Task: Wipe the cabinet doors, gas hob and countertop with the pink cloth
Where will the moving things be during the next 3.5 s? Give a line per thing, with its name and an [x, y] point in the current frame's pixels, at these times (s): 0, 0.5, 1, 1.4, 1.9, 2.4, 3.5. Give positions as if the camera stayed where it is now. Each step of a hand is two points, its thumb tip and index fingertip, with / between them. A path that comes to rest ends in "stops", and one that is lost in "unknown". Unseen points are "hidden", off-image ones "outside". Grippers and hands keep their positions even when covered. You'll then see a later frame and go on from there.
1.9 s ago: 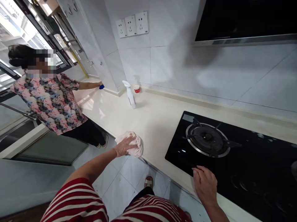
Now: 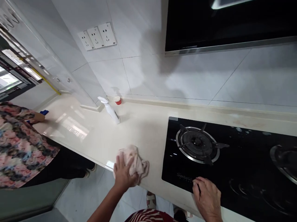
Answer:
pink cloth: [131, 163] [157, 130] [168, 128] [170, 169] [186, 174] [156, 136] [130, 172]
left hand: [134, 173]/[133, 158] [156, 131]/[156, 123] [174, 137]/[175, 129] [178, 190]/[182, 176] [155, 182]/[156, 167] [120, 159]/[119, 152] [115, 168]/[115, 162]
right hand: [193, 185]/[193, 183] [193, 182]/[192, 180] [195, 181]/[192, 179] [196, 181]/[193, 179] [180, 181]/[187, 169] [150, 141]/[153, 135] [125, 185]/[122, 182]

